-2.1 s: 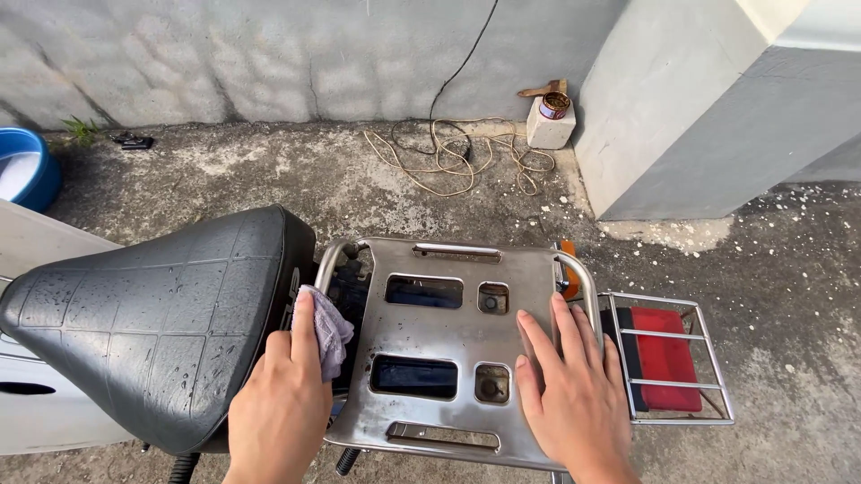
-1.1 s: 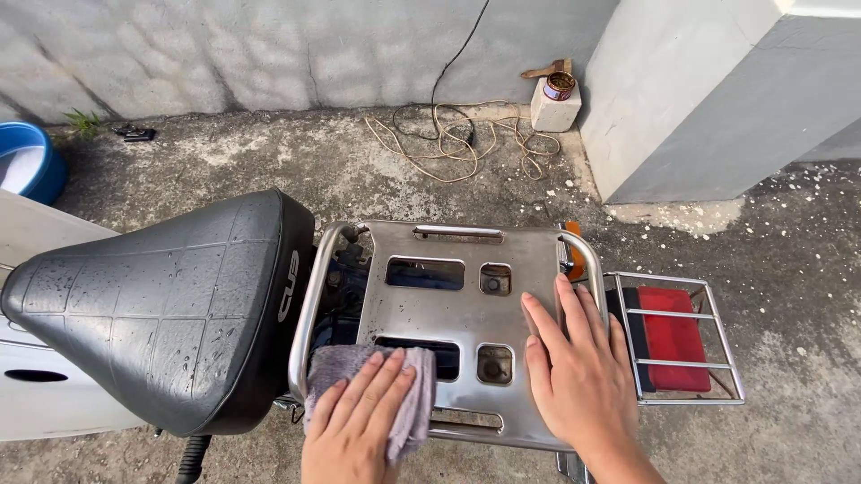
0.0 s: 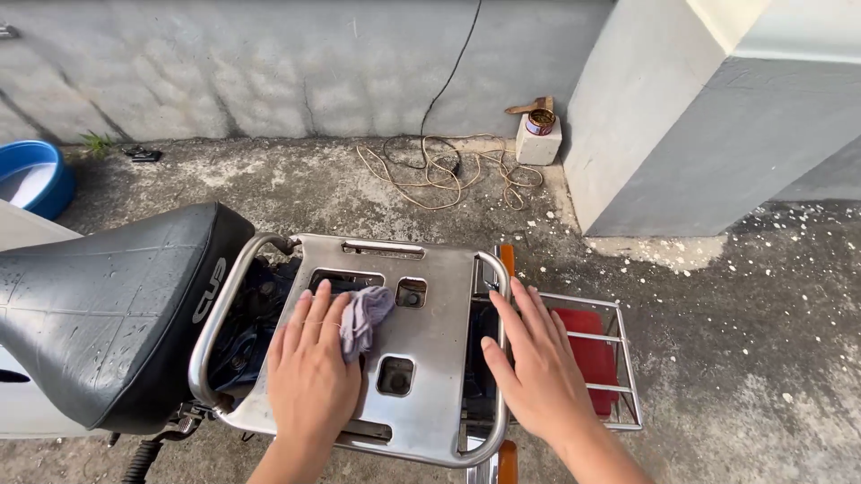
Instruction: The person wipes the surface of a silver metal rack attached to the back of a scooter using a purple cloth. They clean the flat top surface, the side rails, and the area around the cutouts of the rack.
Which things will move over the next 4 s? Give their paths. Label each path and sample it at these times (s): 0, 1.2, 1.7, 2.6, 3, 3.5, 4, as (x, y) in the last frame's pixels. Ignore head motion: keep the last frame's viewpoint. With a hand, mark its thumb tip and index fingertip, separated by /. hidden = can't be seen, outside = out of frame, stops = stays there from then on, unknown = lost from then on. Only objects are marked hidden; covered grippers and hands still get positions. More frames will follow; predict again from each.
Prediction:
purple cloth: (358, 320) (374, 318) (438, 392) (447, 360) (334, 374) (383, 398) (422, 398)
left hand: (349, 354)/(345, 296) (415, 330)/(407, 283) (477, 424)/(482, 367) (499, 372)/(468, 319) (389, 357)/(349, 327) (429, 374)/(378, 353) (467, 399)/(396, 395)
right hand: (486, 341)/(494, 292) (506, 336)/(500, 291) (499, 337)/(498, 289) (515, 343)/(493, 288) (518, 347)/(491, 291) (459, 291)/(421, 268) (453, 294)/(407, 264)

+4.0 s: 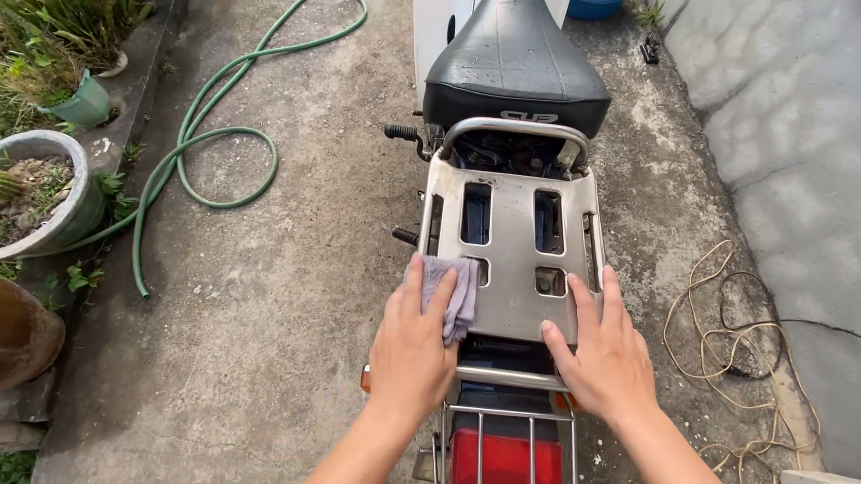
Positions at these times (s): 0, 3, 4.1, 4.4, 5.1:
purple cloth: (448, 296) (449, 240) (658, 278) (589, 280) (583, 225)
left hand: (449, 340)/(449, 271) (457, 269)/(450, 221) (477, 260)/(461, 227) (467, 269)/(460, 222) (468, 270)/(461, 225)

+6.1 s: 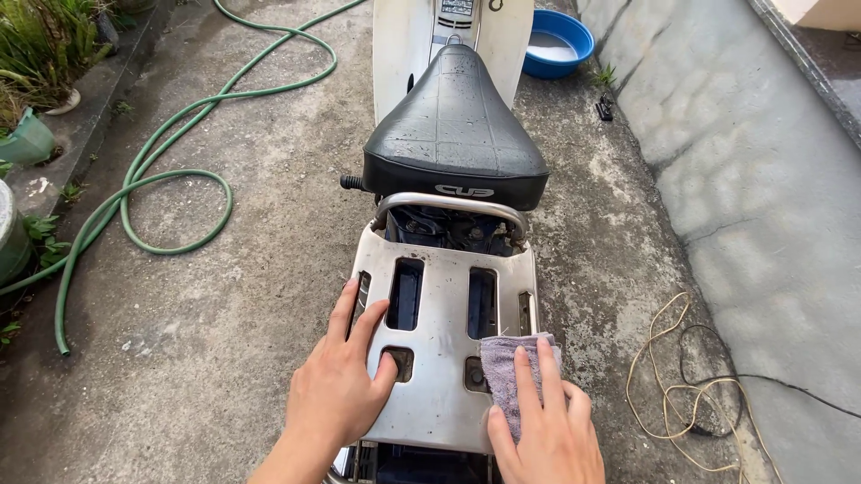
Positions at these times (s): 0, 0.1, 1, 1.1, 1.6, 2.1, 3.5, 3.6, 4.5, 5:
purple cloth: (519, 376) (518, 376) (523, 378) (522, 350) (516, 291) (520, 274) (526, 278) (530, 326) (536, 263) (540, 272)
left hand: (387, 361)/(385, 305) (387, 359)/(386, 304) (387, 358)/(384, 303) (387, 359)/(384, 305) (387, 360)/(385, 304) (390, 357)/(371, 295) stops
right hand: (491, 411)/(520, 352) (498, 410)/(514, 350) (504, 385)/(539, 338) (504, 367)/(538, 328) (504, 320)/(535, 287) (509, 298)/(536, 267) (525, 304)/(554, 277) (521, 358)/(554, 314) (525, 290)/(560, 271) (529, 295)/(555, 284)

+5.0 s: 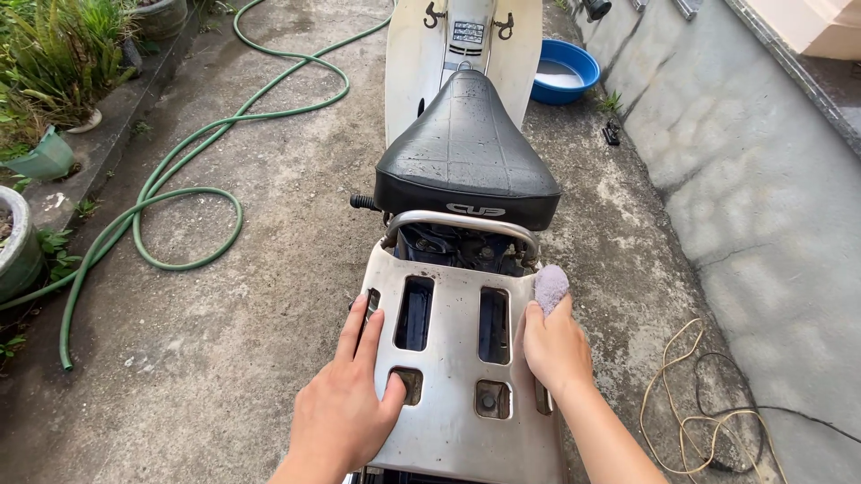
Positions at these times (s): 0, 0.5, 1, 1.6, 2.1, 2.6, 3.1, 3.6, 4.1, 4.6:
purple cloth: (550, 289) (530, 285) (532, 320) (531, 383) (529, 356) (473, 375) (440, 386) (455, 317) (461, 335) (402, 283)
left hand: (397, 375)/(379, 310) (397, 375)/(380, 311) (396, 375)/(377, 309) (396, 373)/(378, 308) (395, 373)/(377, 308) (394, 373)/(377, 307) (395, 371)/(393, 331) (475, 378)/(477, 312) (490, 394)/(494, 332) (429, 319)/(422, 269)
right hand: (539, 312)/(565, 302) (518, 302)/(545, 275) (516, 340)/(543, 306) (518, 401)/(545, 356) (514, 378)/(541, 336) (438, 396)/(450, 339) (503, 370)/(518, 324) (518, 362)/(528, 322) stops

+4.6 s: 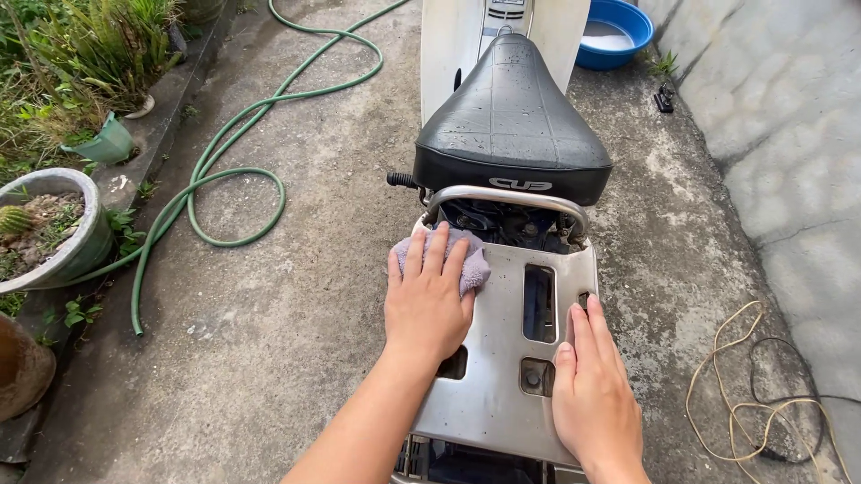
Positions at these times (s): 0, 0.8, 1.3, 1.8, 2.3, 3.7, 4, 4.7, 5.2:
purple cloth: (441, 259) (410, 318) (417, 310) (431, 286) (477, 468) outside outside (357, 459) (366, 444)
left hand: (468, 296)/(461, 246) (435, 347)/(396, 286) (446, 343)/(411, 286) (455, 331)/(441, 272) (482, 468)/(490, 479) outside/(524, 483) outside/(480, 467) outside/(376, 446) (370, 462)/(369, 427)
right hand: (564, 343)/(572, 303) (538, 337)/(584, 303) (537, 337)/(582, 303) (540, 334)/(585, 301) (537, 337)/(581, 303) (543, 378)/(541, 332) (507, 408)/(532, 353) (501, 425)/(530, 365) (486, 430)/(524, 364)

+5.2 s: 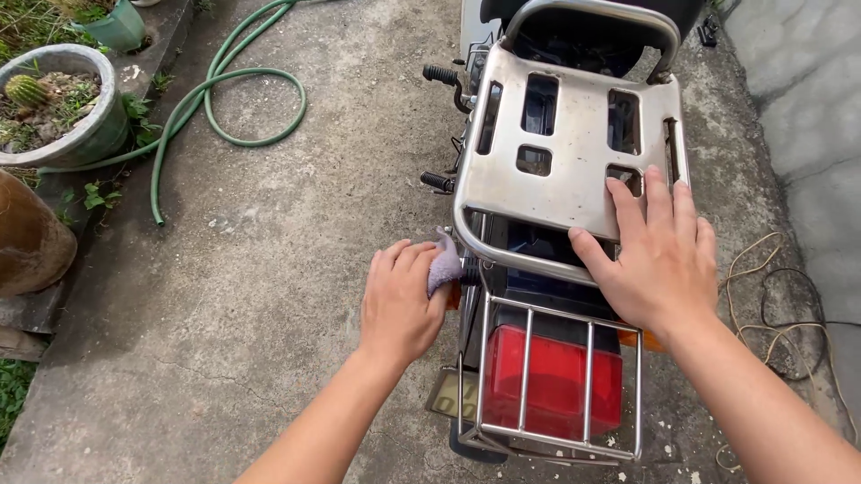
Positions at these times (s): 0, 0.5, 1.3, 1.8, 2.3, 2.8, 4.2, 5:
purple cloth: (441, 265) (439, 264) (418, 240) (390, 296) (412, 314) (430, 324) (823, 305) (631, 358)
left hand: (445, 280)/(441, 255) (433, 299)/(446, 259) (424, 258)/(427, 255) (377, 267)/(400, 272) (375, 299)/(403, 281) (386, 300)/(417, 285) (728, 199)/(719, 209) (617, 228)/(624, 202)
right hand: (577, 234)/(614, 186) (580, 233)/(612, 183) (580, 233)/(612, 184) (579, 234)/(612, 183) (581, 237)/(614, 186) (583, 235)/(615, 185) outside/(799, 213) (677, 332)/(648, 306)

